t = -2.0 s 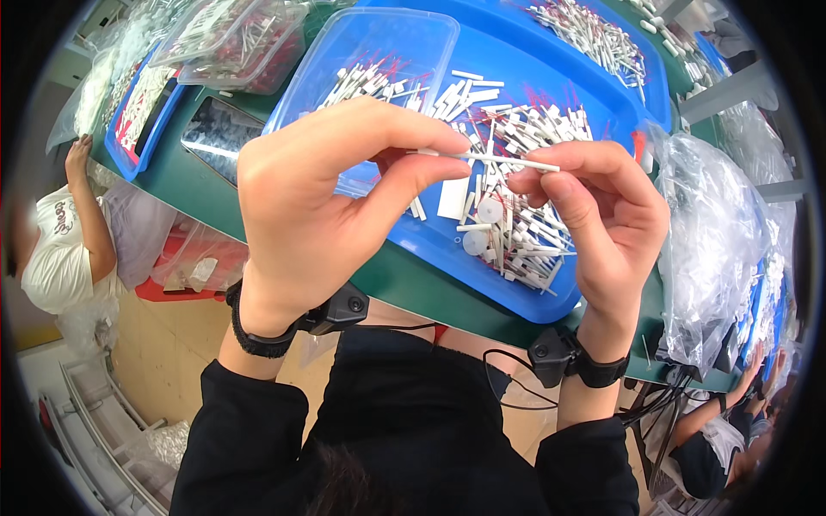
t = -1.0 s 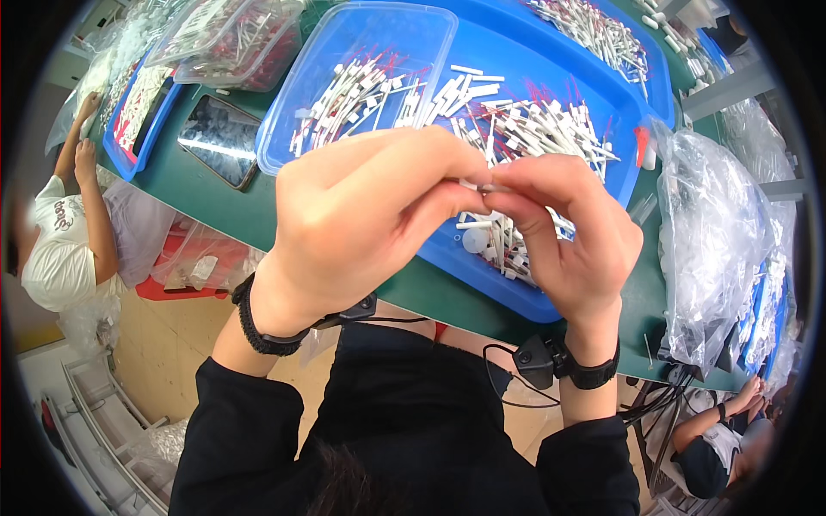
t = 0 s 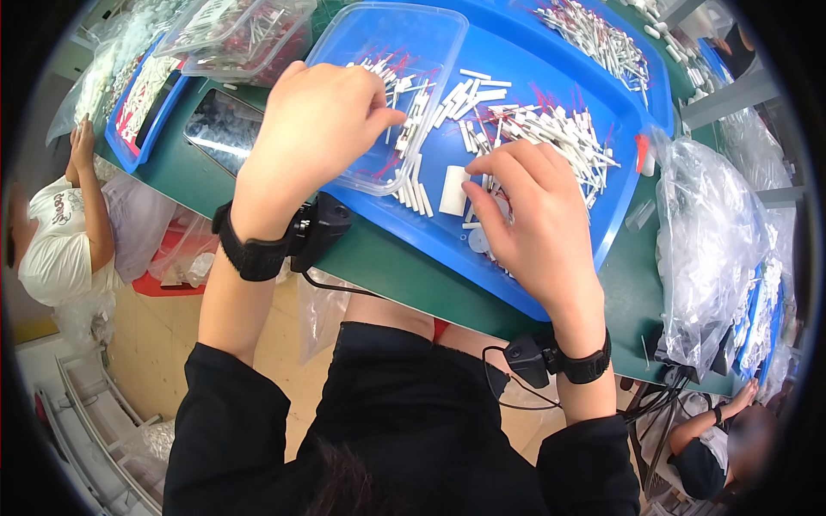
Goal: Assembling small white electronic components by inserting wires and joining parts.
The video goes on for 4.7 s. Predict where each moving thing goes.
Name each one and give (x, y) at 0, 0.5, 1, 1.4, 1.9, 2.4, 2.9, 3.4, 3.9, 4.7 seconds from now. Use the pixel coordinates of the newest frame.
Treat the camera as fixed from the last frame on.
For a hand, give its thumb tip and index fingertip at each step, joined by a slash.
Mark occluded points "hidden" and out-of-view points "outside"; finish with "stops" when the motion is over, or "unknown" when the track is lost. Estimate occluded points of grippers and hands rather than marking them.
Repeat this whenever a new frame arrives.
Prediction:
white pin component with red wires: hidden hidden hidden hidden (550, 149) (509, 157) (466, 134) (469, 141) (488, 176) hidden
small white tube: (469, 213) (460, 217) (451, 193) (460, 180) (558, 201) (572, 200) (537, 171) (544, 172) (511, 178) hidden
left hand: (371, 114)/(366, 108) (384, 112)/(409, 92) (370, 103)/(388, 93) (341, 98)/(344, 91) (484, 202)/(490, 186) (478, 150)/(493, 133) (423, 110)/(436, 102) (424, 127)/(438, 111) (461, 180)/(479, 163) (357, 128)/(349, 117)
right hand: (486, 186)/(487, 166) (486, 217)/(475, 209) (465, 203)/(471, 192) (474, 192)/(483, 181) (553, 206)/(546, 181) (570, 209)/(553, 184) (542, 180)/(538, 157) (545, 185)/(534, 156) (512, 184)/(517, 172) (464, 198)/(471, 181)

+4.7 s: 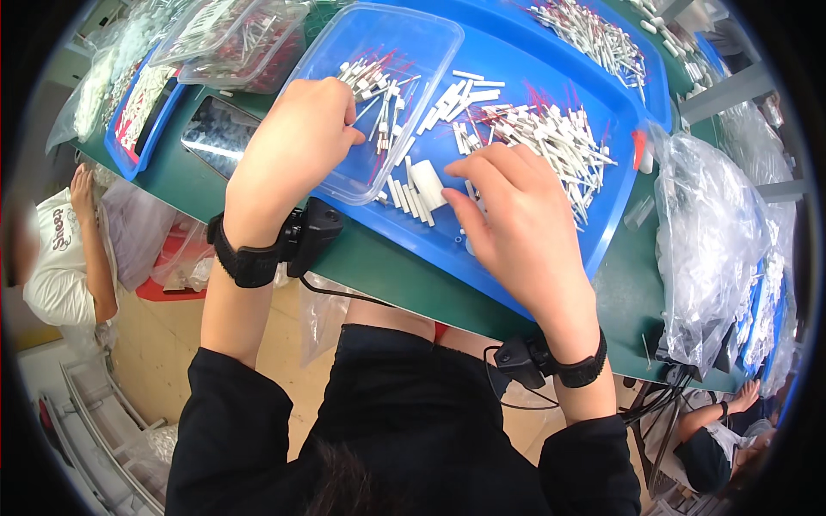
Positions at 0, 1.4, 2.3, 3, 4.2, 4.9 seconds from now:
white pin component with red wires: hidden (493, 179) (477, 170) hidden hidden hidden
small white tube: hidden (551, 176) (517, 170) hidden hidden hidden
small white tube: hidden hidden hidden hidden (462, 205) (483, 172)
left hand: (350, 131)/(341, 120) (435, 187)/(452, 163) (442, 173)/(473, 150) (435, 189)/(471, 174) (359, 97)/(363, 74) (375, 136)/(365, 128)
right hand: (457, 198)/(463, 182) (551, 189)/(534, 157) (531, 183)/(522, 165) (514, 197)/(510, 183) (540, 143)/(554, 135) (469, 204)/(466, 193)

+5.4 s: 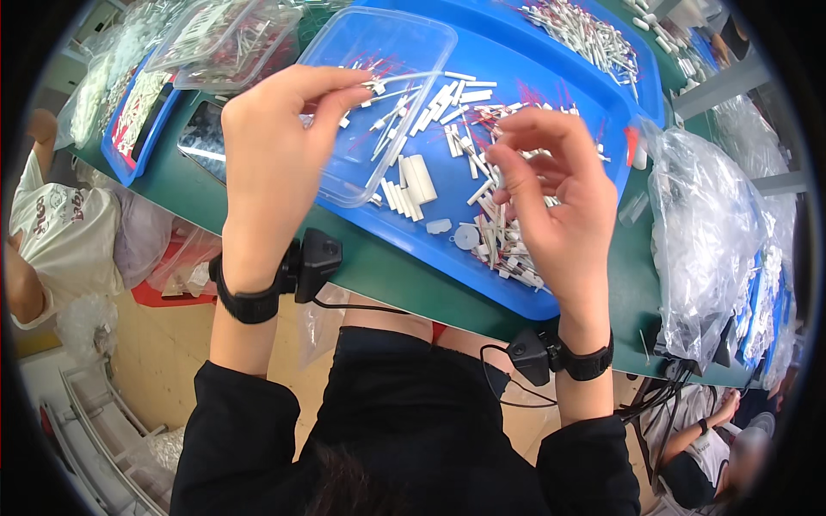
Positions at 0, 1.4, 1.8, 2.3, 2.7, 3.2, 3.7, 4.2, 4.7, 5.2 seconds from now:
white pin component with red wires: (392, 80) (467, 185) (474, 192) (457, 186) hidden hidden hidden hidden hidden hidden
small white tube: (497, 139) (481, 186) (485, 192) (488, 195) hidden hidden hidden hidden hidden hidden
white pin component with red wires: hidden hidden hidden hidden hidden hidden (398, 103) (466, 154) (462, 172) (455, 181)
small white tube: hidden hidden hidden hidden (478, 193) (490, 183) (505, 171) (525, 155) (493, 176) (485, 179)
left hand: (354, 96)/(362, 79) (431, 180)/(437, 170) (426, 188)/(439, 174) (427, 188)/(449, 156) (366, 130)/(369, 110) (368, 109)/(355, 103) (365, 124)/(371, 96) (415, 164)/(429, 146) (404, 166)/(429, 156) (437, 191)/(446, 167)
right hand: (488, 160)/(497, 130) (489, 190)/(492, 173) (486, 198)/(499, 184) (474, 199)/(479, 165) (528, 147)/(533, 124) (491, 206)/(481, 184) (504, 187)/(484, 166) (517, 173)/(541, 72) (502, 189)/(520, 99) (492, 186)/(496, 174)

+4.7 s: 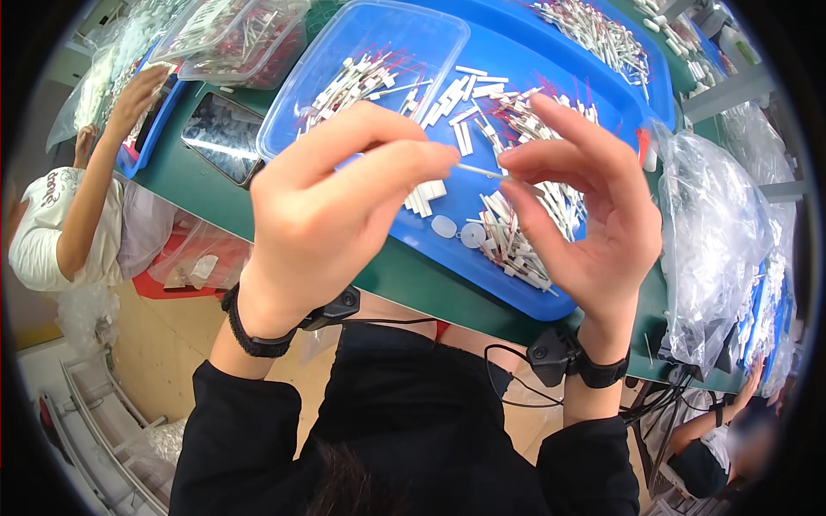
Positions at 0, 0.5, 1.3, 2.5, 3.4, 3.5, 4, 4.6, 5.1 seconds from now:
white pin component with red wires: (472, 169) (464, 178) (484, 193) hidden hidden hidden hidden hidden hidden
small white tube: (505, 174) (496, 177) (506, 192) hidden hidden hidden hidden hidden hidden
white pin component with red wires: hidden hidden hidden hidden (426, 111) (423, 110) (456, 136) (461, 152) (461, 159)
left hand: (412, 161)/(439, 151) (446, 187)/(456, 164) (429, 181)/(451, 168) (369, 101)/(362, 96) (393, 129)/(395, 107) (397, 126)/(396, 110) (411, 148)/(419, 128) (396, 158)/(407, 143) (395, 164)/(407, 148)
right hand: (512, 187)/(533, 96) (502, 184)/(507, 172) (502, 194)/(518, 181) (453, 216)/(454, 195) (423, 192)/(425, 181) (422, 188)/(427, 177) (530, 165)/(536, 142) (556, 171)/(554, 142) (552, 176)/(551, 146)

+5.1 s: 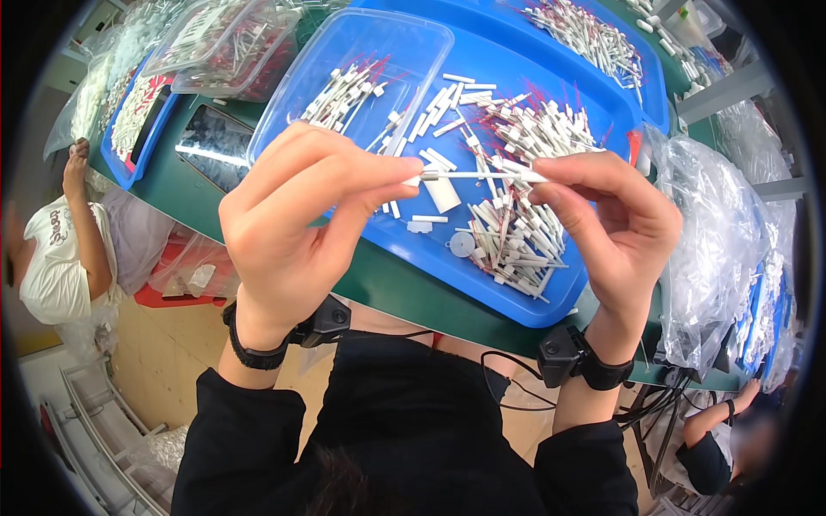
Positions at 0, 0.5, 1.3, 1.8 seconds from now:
white pin component with red wires: (452, 175) (462, 200) (457, 201) (449, 189)
small white tube: (536, 178) (490, 195) (479, 200) (483, 184)
left hand: (386, 181)/(397, 165) (423, 204)/(432, 190) (434, 199)/(442, 190) (417, 192)/(425, 178)
right hand: (543, 189)/(542, 159) (496, 197)/(502, 184) (487, 201)/(488, 187) (504, 195)/(511, 168)

